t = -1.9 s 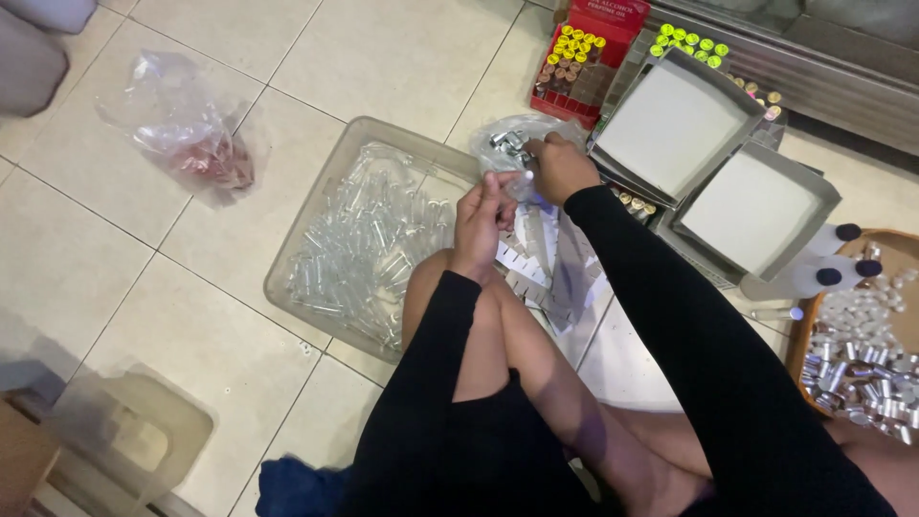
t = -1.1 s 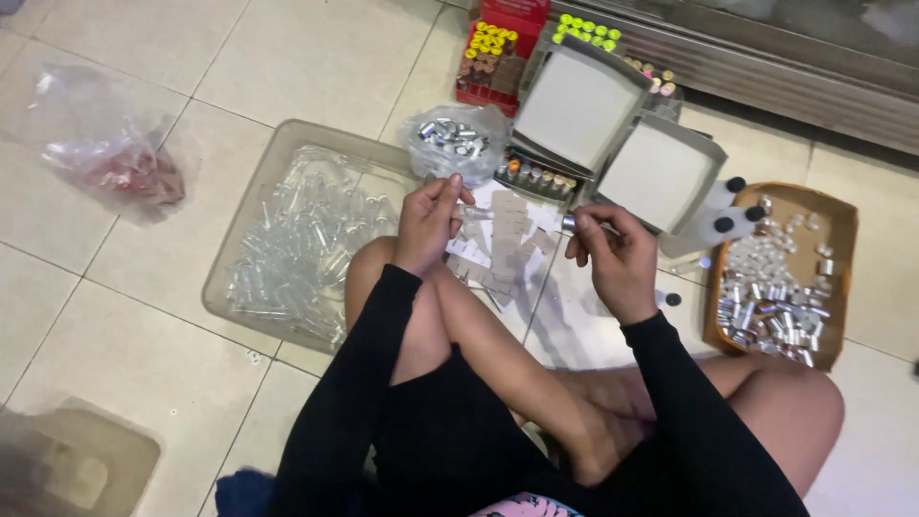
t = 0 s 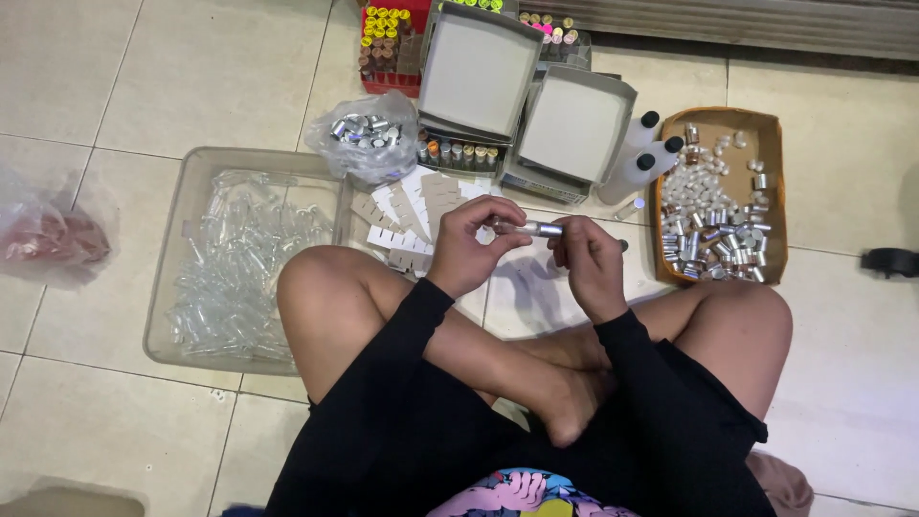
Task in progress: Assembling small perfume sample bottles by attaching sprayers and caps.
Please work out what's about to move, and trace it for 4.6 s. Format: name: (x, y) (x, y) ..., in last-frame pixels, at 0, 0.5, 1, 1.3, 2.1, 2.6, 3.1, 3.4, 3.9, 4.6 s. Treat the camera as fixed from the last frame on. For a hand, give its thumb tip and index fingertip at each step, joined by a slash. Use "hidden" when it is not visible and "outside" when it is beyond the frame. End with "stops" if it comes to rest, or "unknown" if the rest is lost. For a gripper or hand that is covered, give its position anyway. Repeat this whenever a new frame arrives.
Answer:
small clear glass vial: (517, 227) (529, 230) (565, 246) (562, 254) (542, 281) (531, 261) (534, 258) (534, 266) (524, 265) (555, 242)
silver metal cap: (550, 231) (567, 230) (595, 249) (585, 250) (571, 272) (561, 247) (567, 239) (562, 262) (549, 254) (598, 231)
left hand: (534, 237)/(525, 222) (551, 240)/(543, 226) (562, 243)/(560, 226) (567, 264)/(570, 243) (481, 216)/(483, 186) (466, 217)/(467, 186) (445, 219)/(447, 189) (457, 210)/(455, 175) (457, 215)/(452, 176) (432, 219)/(432, 183)
right hand: (579, 221)/(550, 223) (599, 233)/(567, 220) (593, 248)/(585, 233) (598, 243)/(584, 240) (560, 270)/(600, 229) (531, 258)/(562, 210) (542, 249)/(566, 203) (549, 265)/(596, 230) (511, 273)/(551, 218) (531, 251)/(577, 201)

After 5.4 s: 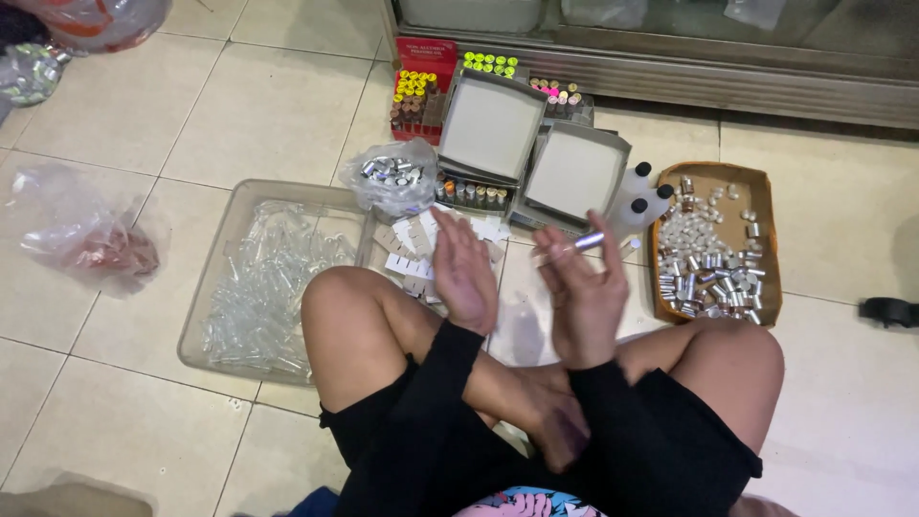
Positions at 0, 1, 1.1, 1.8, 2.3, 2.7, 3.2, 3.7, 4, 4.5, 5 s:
small clear glass vial: (554, 253) (526, 262) (550, 250) (520, 267) (541, 265) (539, 261) (559, 262) (537, 273) (565, 246) (546, 265) (522, 283)
silver metal cap: (589, 241) (552, 248) (575, 230) (551, 254) (569, 240) (570, 241) (592, 235) (575, 267) (594, 230) (579, 250) (548, 276)
left hand: (440, 233)/(439, 204) (457, 235)/(448, 205) (441, 238)/(435, 207) (463, 233)/(452, 202) (445, 237)/(443, 203) (454, 233)/(450, 196) (438, 232)/(430, 201) (435, 233)/(434, 198) (426, 239)/(421, 213) (442, 239)/(441, 211) (491, 230)/(524, 217)
right hand: (533, 259)/(570, 220) (529, 261)/(545, 224) (552, 249)/(568, 211) (518, 273)/(554, 226) (537, 267)/(567, 213) (536, 270)/(571, 214) (550, 268)/(589, 204) (514, 282)/(565, 241) (567, 246)/(591, 210) (532, 264)/(571, 227) (503, 281)/(547, 240)

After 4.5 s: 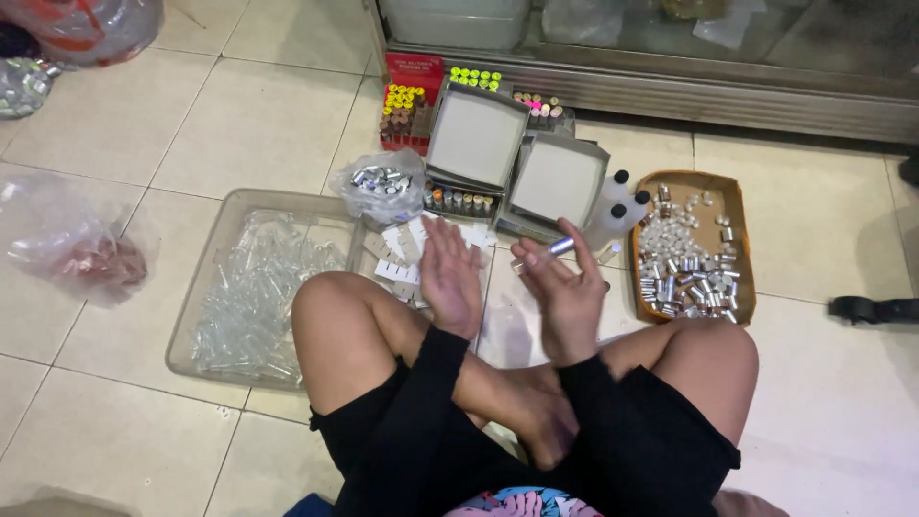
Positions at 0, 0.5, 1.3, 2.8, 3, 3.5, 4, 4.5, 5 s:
small clear glass vial: (530, 261) (508, 279) (495, 272) (511, 276) (539, 270) (520, 281) (506, 278) (548, 250) (494, 269)
silver metal cap: (561, 246) (532, 272) (518, 261) (534, 269) (563, 247) (543, 276) (535, 263) (574, 230) (522, 260)
left hand: (430, 237)/(428, 211) (477, 229)/(509, 217) (452, 228)/(478, 228) (489, 241)/(483, 225) (441, 241)/(443, 225) (506, 245)/(471, 214) (465, 231)/(454, 222) (434, 219)/(431, 205) (427, 229)/(431, 211)
right hand: (517, 260)/(553, 224) (489, 277)/(531, 238) (499, 270)/(517, 243) (502, 282)/(533, 248) (532, 267)/(553, 231) (520, 279)/(555, 252) (505, 275)/(535, 235) (545, 247)/(567, 215) (489, 264)/(528, 233)

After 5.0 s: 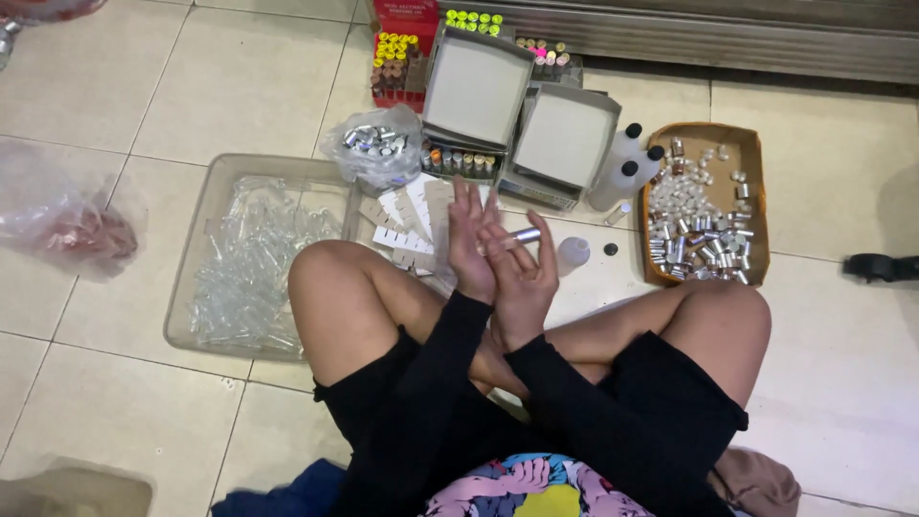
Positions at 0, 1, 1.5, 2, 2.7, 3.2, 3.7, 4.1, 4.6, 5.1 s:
small clear glass vial: (497, 244) (541, 239) (512, 258) (511, 259) (511, 268) (558, 259) (526, 262) (507, 280) (522, 271) (568, 235)
silver metal cap: (527, 234) (575, 220) (540, 252) (538, 242) (539, 252) (589, 235) (560, 257) (538, 271) (550, 250) (606, 235)
left hand: (425, 204)/(429, 183) (413, 218)/(448, 200) (453, 210)/(493, 190) (457, 211)/(516, 204) (474, 211)/(505, 208) (428, 213)/(447, 192) (463, 209)/(472, 172) (455, 212)/(490, 185) (459, 212)/(478, 184) (466, 210)/(471, 182)
right hand: (492, 239)/(532, 205) (533, 242)/(567, 200) (506, 256)/(553, 220) (502, 267)/(541, 216) (508, 271)/(545, 229) (546, 260)/(575, 224) (535, 257)/(559, 251) (517, 259)/(542, 249) (520, 247)/(539, 237) (555, 241)/(577, 223)

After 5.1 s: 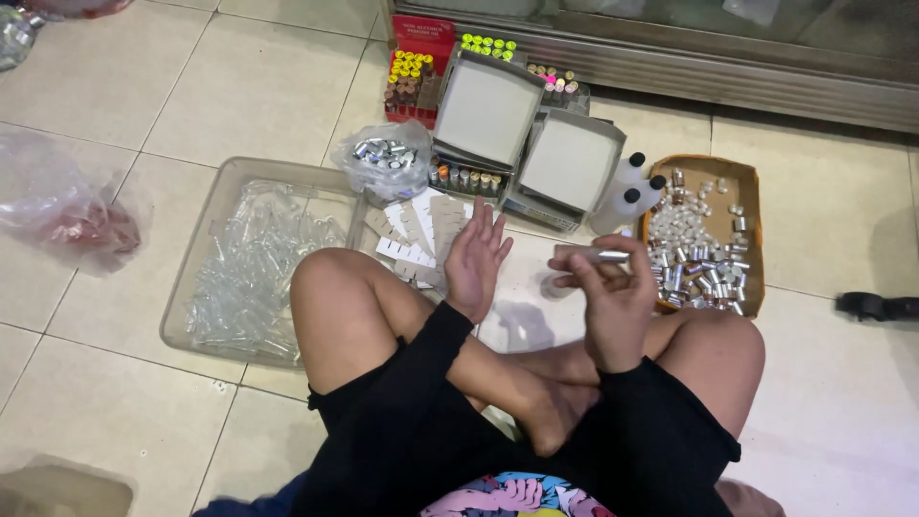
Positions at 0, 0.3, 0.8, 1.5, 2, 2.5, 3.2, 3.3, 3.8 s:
small clear glass vial: (576, 254) (568, 260) (522, 283) (546, 279) (525, 269) (584, 281) (591, 264) (563, 277) (668, 278)
silver metal cap: (613, 257) (604, 259) (557, 282) (587, 274) (562, 268) (632, 286) (634, 269) (602, 281) (695, 271)
left hand: (475, 224)/(481, 196) (463, 230)/(464, 206) (496, 237)/(494, 194) (492, 225)/(506, 193) (491, 225)/(508, 197) (484, 235)/(503, 211) (495, 231)/(516, 209) (501, 228)/(525, 206) (574, 308)/(567, 252)
right hand: (563, 259)/(585, 243) (558, 271)/(577, 241) (531, 281)/(543, 266) (546, 257)/(559, 289) (533, 261)/(541, 265) (582, 268)/(581, 280) (588, 254)/(591, 263) (549, 274)/(553, 272) (649, 282)/(657, 271)

